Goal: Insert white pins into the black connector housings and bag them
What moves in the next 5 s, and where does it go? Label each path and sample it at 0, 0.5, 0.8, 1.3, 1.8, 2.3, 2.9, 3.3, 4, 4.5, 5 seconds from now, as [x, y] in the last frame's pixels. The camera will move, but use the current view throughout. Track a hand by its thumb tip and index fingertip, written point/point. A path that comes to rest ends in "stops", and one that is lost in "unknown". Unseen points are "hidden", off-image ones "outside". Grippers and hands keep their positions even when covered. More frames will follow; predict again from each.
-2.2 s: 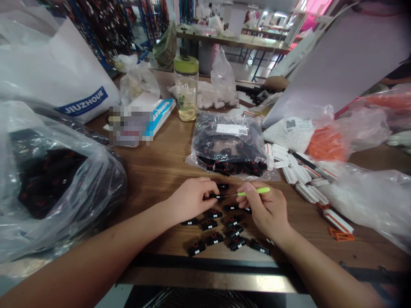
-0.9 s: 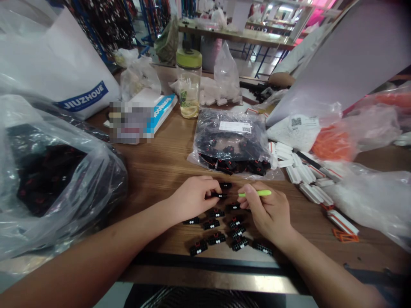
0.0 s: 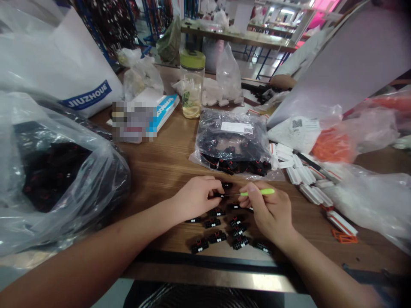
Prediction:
green-handled pick tool: [258, 192] [255, 193] [256, 191] [265, 193] [272, 197] [260, 198] [255, 202] [255, 203] [254, 200] [254, 203] [249, 201]
black connector housing: [217, 212] [217, 212] [217, 212] [217, 212] [215, 209] [216, 200] stops
left hand: [218, 199]/[222, 198] [217, 199]/[222, 198] [218, 199]/[221, 198] [215, 195]/[220, 192] [214, 214]/[219, 212] [218, 198]/[222, 201] [216, 208]/[222, 205] stops
right hand: [248, 187]/[241, 194] [245, 187]/[239, 195] [245, 187]/[240, 194] [250, 188]/[242, 194] [260, 190]/[250, 197] [251, 193]/[244, 200] [244, 198]/[239, 205] [244, 199]/[239, 208] [243, 196]/[238, 205] [244, 198]/[238, 207] [239, 197]/[237, 210]

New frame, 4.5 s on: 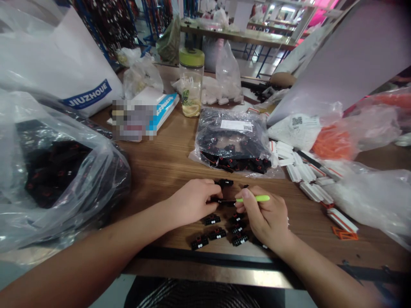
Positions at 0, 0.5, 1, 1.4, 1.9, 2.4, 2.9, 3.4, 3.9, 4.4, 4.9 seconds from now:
green-handled pick tool: [254, 199] [249, 197] [298, 183] [286, 195] [276, 201] [271, 198] [275, 203] [270, 204] [273, 205] [269, 202] [299, 187]
black connector housing: [215, 199] [216, 200] [204, 185] hidden hidden hidden hidden hidden hidden hidden hidden
black connector housing: [230, 204] [230, 204] [230, 204] [236, 204] [233, 203] [232, 202] [232, 202] [231, 202] [232, 202] [232, 201] [227, 195]
left hand: [215, 204]/[222, 203] [216, 205]/[221, 203] [208, 189]/[211, 186] [236, 207]/[236, 205] [230, 205]/[231, 205] [229, 204]/[232, 205] [230, 204]/[237, 204] [230, 204]/[235, 205] [230, 203]/[234, 205] [230, 203]/[237, 204] [224, 196]/[225, 196]
right hand: [243, 194]/[238, 204] [239, 194]/[237, 206] [286, 174]/[271, 184] [277, 186]/[265, 196] [265, 195]/[257, 203] [259, 195]/[254, 205] [264, 197]/[256, 203] [260, 198]/[254, 205] [264, 200]/[255, 204] [258, 197]/[252, 203] [291, 180]/[276, 188]

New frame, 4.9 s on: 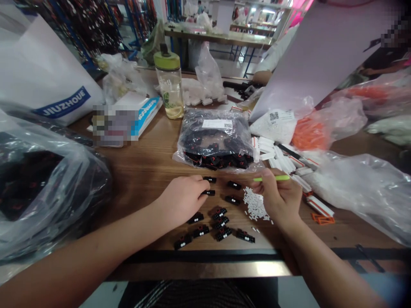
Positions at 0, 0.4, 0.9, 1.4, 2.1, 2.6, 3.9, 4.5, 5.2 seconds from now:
green-handled pick tool: [272, 178] [272, 178] [261, 184] [261, 184] [255, 186] [257, 187] [267, 181] [264, 184] [254, 189]
black connector housing: [234, 185] [236, 188] [223, 189] [222, 188] [222, 188] [222, 188] [211, 180] hidden hidden
black connector housing: [232, 200] [232, 200] [232, 200] [232, 200] [232, 200] [232, 200] [232, 200] [224, 194] [223, 193]
left hand: [206, 194]/[208, 193] [234, 191]/[237, 187] [222, 191]/[223, 189] [221, 191]/[221, 190] [221, 190]/[222, 190] [221, 190]/[222, 190] [215, 182]/[213, 181] [224, 196]/[221, 194] [220, 195]/[218, 193]
right hand: [264, 171]/[254, 181] [265, 169]/[254, 180] [253, 177]/[245, 187] [252, 178]/[244, 186] [246, 181]/[240, 189] [249, 181]/[241, 188] [257, 175]/[250, 185] [255, 177]/[248, 187] [243, 184]/[238, 193]

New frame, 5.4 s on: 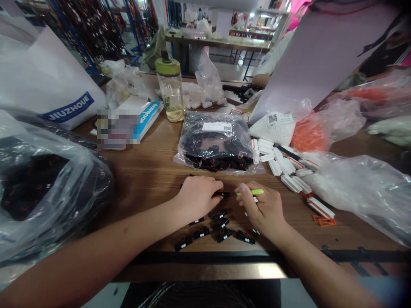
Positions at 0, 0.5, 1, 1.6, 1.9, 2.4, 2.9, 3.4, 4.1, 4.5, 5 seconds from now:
green-handled pick tool: [250, 192] [254, 192] [253, 196] [246, 196] [258, 195] [256, 195] [253, 195] [267, 195] [268, 200] [251, 202] [245, 203]
black connector housing: [222, 194] [222, 194] [222, 194] [222, 194] [221, 194] [222, 193] [221, 194] [217, 190] [210, 179] stops
black connector housing: [196, 221] [196, 221] [196, 221] [196, 221] [196, 221] [196, 221] [196, 221] [196, 221] [197, 219] [207, 207] [208, 206]
left hand: [221, 197]/[218, 194] [220, 197]/[218, 194] [220, 196]/[217, 195] [220, 197]/[218, 194] [220, 196]/[217, 195] [220, 196]/[217, 194] [220, 196]/[216, 194] [215, 191]/[212, 190] [195, 220]/[194, 221] [207, 208]/[206, 206] [206, 209]/[206, 208]
right hand: [242, 187]/[237, 195] [245, 186]/[239, 193] [243, 190]/[238, 197] [238, 190]/[239, 203] [248, 189]/[241, 195] [245, 189]/[239, 196] [243, 191]/[238, 196] [254, 188]/[245, 194] [257, 192]/[247, 198] [241, 197]/[233, 205] [235, 199]/[229, 205]

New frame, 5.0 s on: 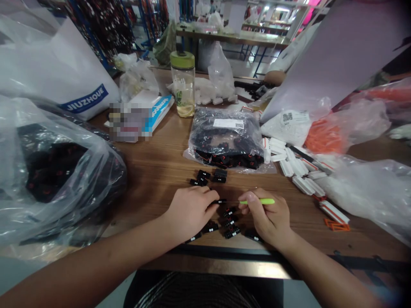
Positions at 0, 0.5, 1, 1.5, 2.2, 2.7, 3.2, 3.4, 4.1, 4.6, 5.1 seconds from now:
green-handled pick tool: [258, 201] [250, 200] [257, 202] [258, 204] [249, 199] [267, 191] [255, 196] [266, 197] [251, 203] [256, 204] [249, 204]
black connector housing: [219, 202] [219, 202] [219, 202] [219, 203] [219, 203] [187, 166] stops
black connector housing: [229, 212] [229, 212] [229, 212] [229, 212] [229, 212] [229, 212] [222, 207] [220, 204] stops
right hand: [247, 196]/[240, 202] [241, 196]/[236, 204] [246, 197]/[238, 203] [247, 198]/[239, 205] [238, 195]/[234, 204] [257, 185]/[253, 198] [245, 192]/[243, 202] [254, 191]/[246, 200] [240, 198]/[238, 209] [245, 199]/[239, 208] [239, 198]/[236, 209]

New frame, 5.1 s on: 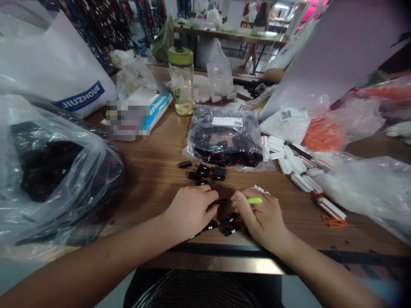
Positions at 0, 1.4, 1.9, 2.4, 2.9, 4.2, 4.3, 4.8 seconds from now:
green-handled pick tool: [248, 201] [275, 193] [280, 195] [282, 195] [262, 197] [262, 202] [263, 203] [254, 202]
black connector housing: [219, 202] [218, 175] [211, 173] stops
black connector housing: [229, 219] [229, 219] [229, 219] [226, 208] [222, 206] stops
left hand: [216, 205]/[214, 206] [217, 175]/[217, 175] [227, 203]/[224, 200] [224, 211]/[225, 209] [220, 207]/[223, 205] stops
right hand: [238, 196]/[235, 207] [266, 185]/[255, 192] [269, 185]/[258, 194] [270, 186]/[257, 194] [251, 192]/[244, 201] [252, 198]/[246, 205] [251, 197]/[244, 205] [242, 198]/[241, 212]

